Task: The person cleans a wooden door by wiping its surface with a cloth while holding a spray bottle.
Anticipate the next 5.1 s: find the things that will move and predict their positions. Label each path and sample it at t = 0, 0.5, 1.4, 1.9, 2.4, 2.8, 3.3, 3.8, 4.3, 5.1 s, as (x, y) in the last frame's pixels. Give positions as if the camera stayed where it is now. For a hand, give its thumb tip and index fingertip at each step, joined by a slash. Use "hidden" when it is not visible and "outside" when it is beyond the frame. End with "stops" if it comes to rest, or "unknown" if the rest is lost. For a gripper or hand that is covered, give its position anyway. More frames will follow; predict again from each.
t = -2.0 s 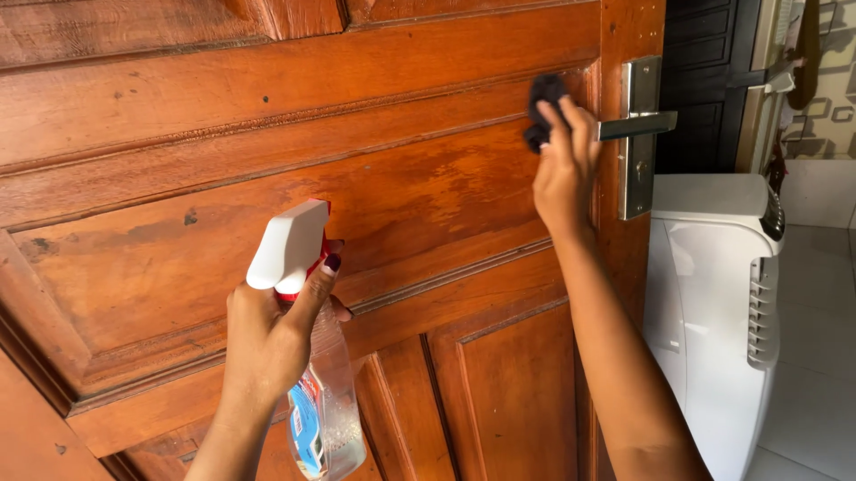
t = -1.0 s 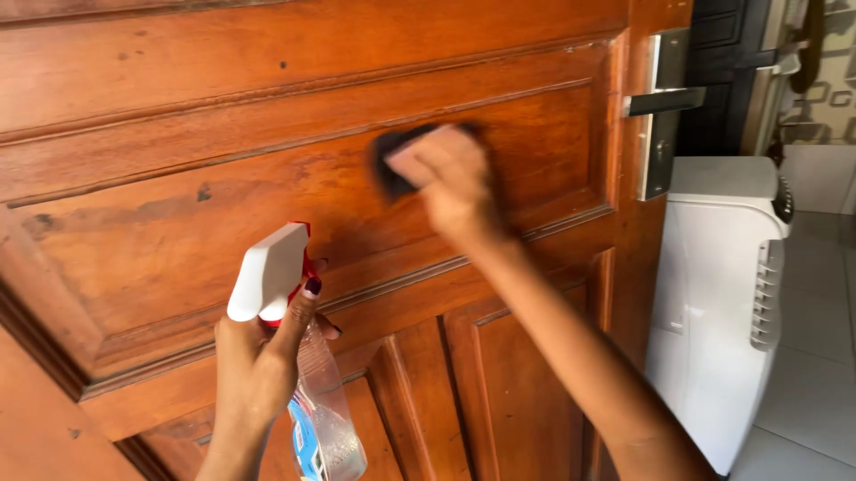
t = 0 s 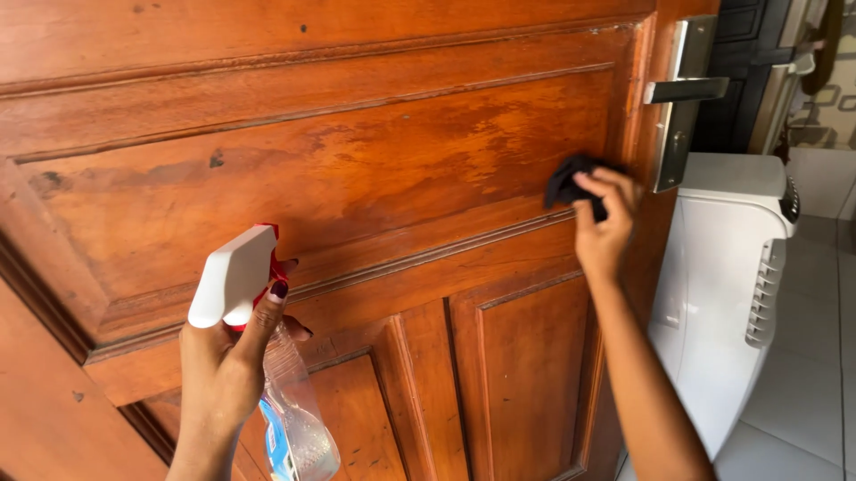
clear spray bottle with white and red trigger head: (277, 358) (218, 379) outside outside outside outside outside outside outside outside
black cleaning cloth: (578, 184) (434, 214) (272, 325) (92, 404) (13, 385) outside outside (374, 309) (307, 362) (476, 268)
left hand: (280, 289)/(266, 246) (217, 301)/(202, 256) (80, 430)/(79, 404) outside outside outside outside outside outside/(120, 480) (236, 439)/(228, 412)
right hand: (576, 198)/(572, 179) (445, 226)/(428, 229) (280, 333)/(264, 335) (75, 459)/(48, 438) outside outside outside (376, 327)/(365, 297) (319, 374)/(296, 376) (488, 291)/(477, 268)

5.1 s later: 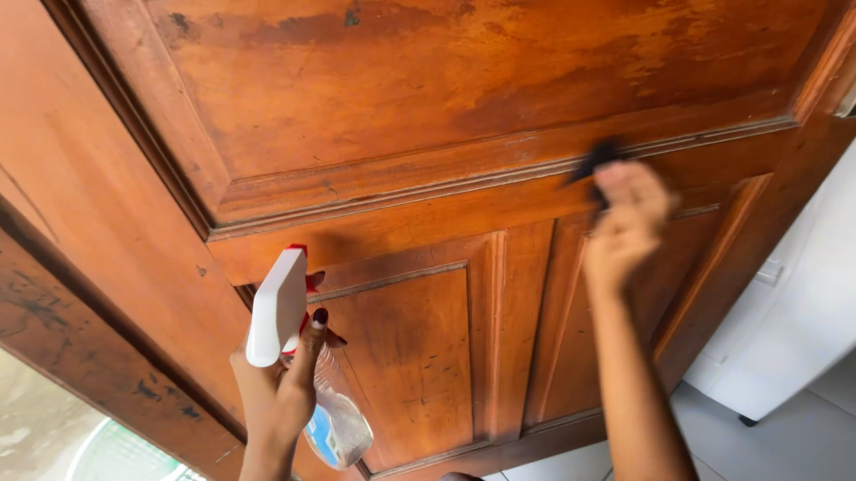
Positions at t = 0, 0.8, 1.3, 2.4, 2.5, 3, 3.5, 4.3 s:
clear spray bottle with white and red trigger head: (310, 363) (565, 251) (617, 236) (677, 230) (675, 231) (662, 233) (582, 246) (424, 349)
black cleaning cloth: (601, 171) (796, 129) outside (767, 137) (783, 133) (852, 152) outside (563, 163)
left hand: (323, 314)/(311, 286) (598, 208)/(584, 167) (658, 205)/(645, 170) (712, 199)/(695, 154) (709, 199)/(693, 155) (694, 194)/(670, 162) (603, 216)/(583, 183) (419, 313)/(397, 287)
right hand: (607, 201)/(605, 171) (784, 159)/(799, 137) outside (746, 163)/(796, 126) (753, 157)/(800, 119) (844, 146)/outside outside (558, 208)/(556, 189)

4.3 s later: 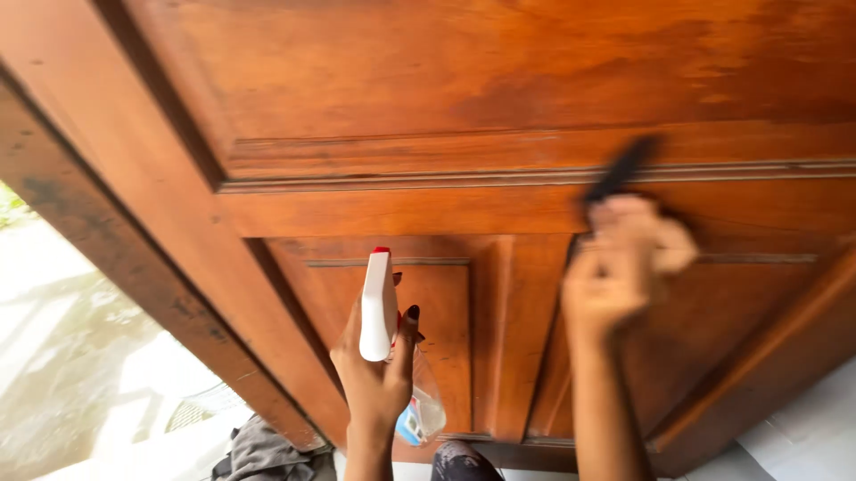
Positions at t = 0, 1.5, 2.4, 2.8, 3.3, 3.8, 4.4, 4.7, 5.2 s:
clear spray bottle with white and red trigger head: (400, 355) (138, 468) (233, 444) (250, 431) (258, 421) (266, 384) (243, 417) (253, 419) (323, 366)
black cleaning cloth: (619, 180) (224, 344) (417, 313) (367, 301) (390, 334) (411, 350) (277, 319) (264, 268) (461, 268)
left hand: (404, 317)/(390, 282) (145, 432)/(128, 396) (242, 416)/(224, 379) (262, 406)/(241, 370) (268, 397)/(250, 358) (277, 351)/(260, 318) (246, 390)/(230, 356) (258, 389)/(244, 356) (335, 331)/(330, 302)
right hand: (599, 235)/(600, 212) (197, 361)/(183, 354) (366, 311)/(363, 311) (330, 318)/(346, 293) (378, 338)/(365, 339) (400, 353)/(411, 351) (275, 344)/(265, 339) (268, 302)/(258, 295) (454, 284)/(443, 281)

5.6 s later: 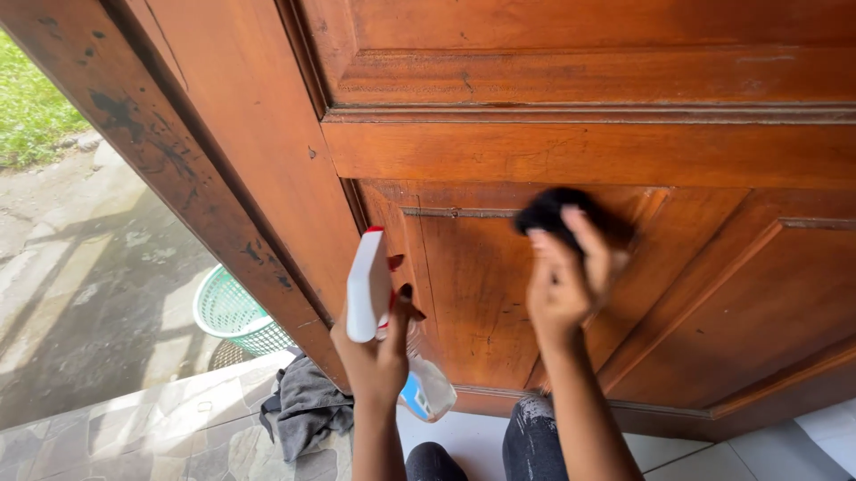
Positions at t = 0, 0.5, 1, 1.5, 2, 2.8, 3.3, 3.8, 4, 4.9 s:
clear spray bottle with white and red trigger head: (396, 331) (416, 337) (438, 341) (516, 254) (459, 260) (572, 294) outside outside outside (773, 327)
black cleaning cloth: (559, 220) (623, 212) (490, 204) (713, 156) (855, 147) outside outside outside outside outside
left hand: (404, 296)/(395, 269) (424, 299)/(408, 263) (447, 307)/(427, 267) (542, 202)/(524, 181) (468, 202)/(458, 176) (603, 258)/(578, 218) outside outside outside (815, 294)/(789, 246)
right hand: (535, 236)/(528, 228) (604, 217)/(588, 218) (486, 231)/(486, 222) (682, 178)/(702, 166) (803, 154)/(834, 137) outside outside outside outside outside

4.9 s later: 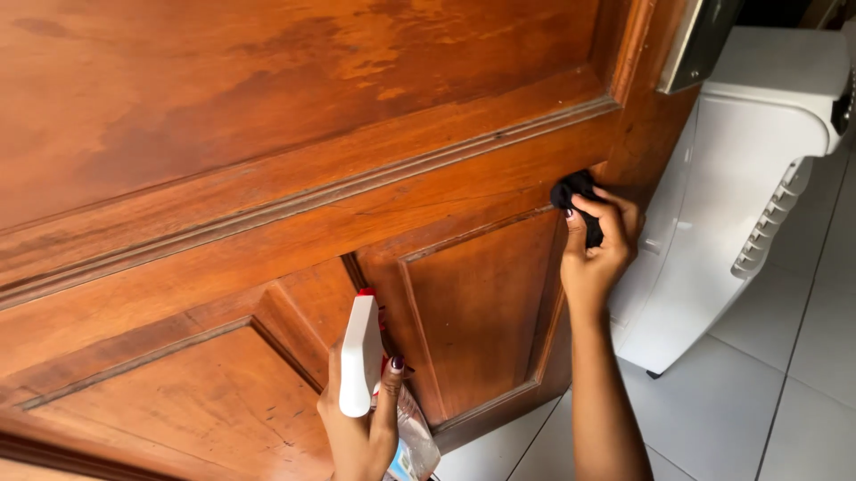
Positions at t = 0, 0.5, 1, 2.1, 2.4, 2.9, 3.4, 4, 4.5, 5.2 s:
clear spray bottle with white and red trigger head: (383, 398) (332, 439) (316, 466) outside (321, 470) outside outside outside outside outside
black cleaning cloth: (578, 203) (399, 262) (378, 309) (401, 399) (389, 322) (384, 393) (404, 436) (390, 420) (455, 427) (431, 450)
left hand: (396, 355)/(369, 325) (341, 391)/(311, 351) (321, 423)/(291, 385) (321, 427)/(283, 391) (335, 421)/(309, 391) (315, 468)/(280, 444) outside/(276, 464) outside/(287, 450) outside/(393, 454) outside/(382, 479)
right hand: (567, 217)/(568, 202) (423, 269)/(403, 261) (384, 319)/(374, 310) (383, 419)/(380, 422) (383, 337)/(378, 334) (370, 408)/(365, 410) (395, 452)/(395, 453) (384, 444)/(380, 444) (453, 432)/(447, 437) (433, 461)/(426, 466)

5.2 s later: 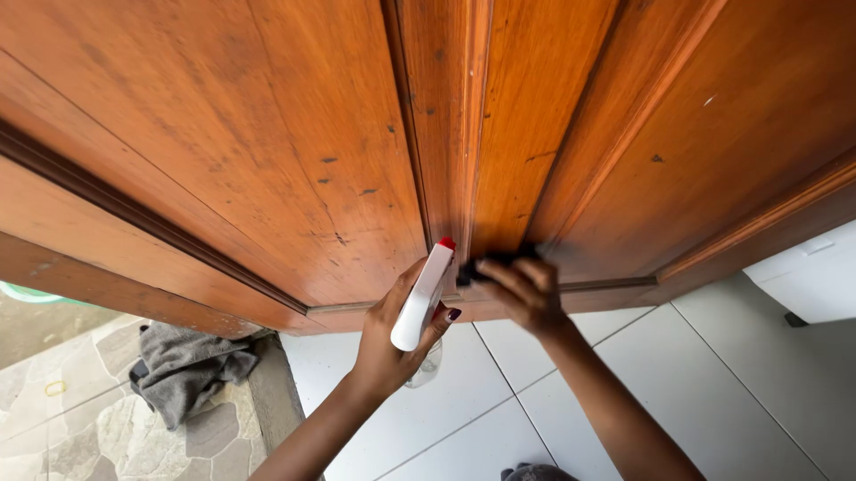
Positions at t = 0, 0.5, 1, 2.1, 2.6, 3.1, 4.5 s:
clear spray bottle with white and red trigger head: (421, 321) (325, 299) (231, 290) (96, 267) (110, 265) outside outside
black cleaning cloth: (495, 266) (485, 268) (431, 229) (290, 63) (325, 160) (303, 261) outside
left hand: (455, 310)/(431, 253) (366, 283)/(336, 215) (270, 244)/(254, 191) (132, 213)/(54, 140) (117, 204)/(92, 155) outside outside
right hand: (491, 281)/(480, 282) (470, 278)/(463, 278) (410, 242)/(410, 244) (291, 102)/(245, 89) (315, 183)/(274, 188) (296, 270)/(268, 278) outside

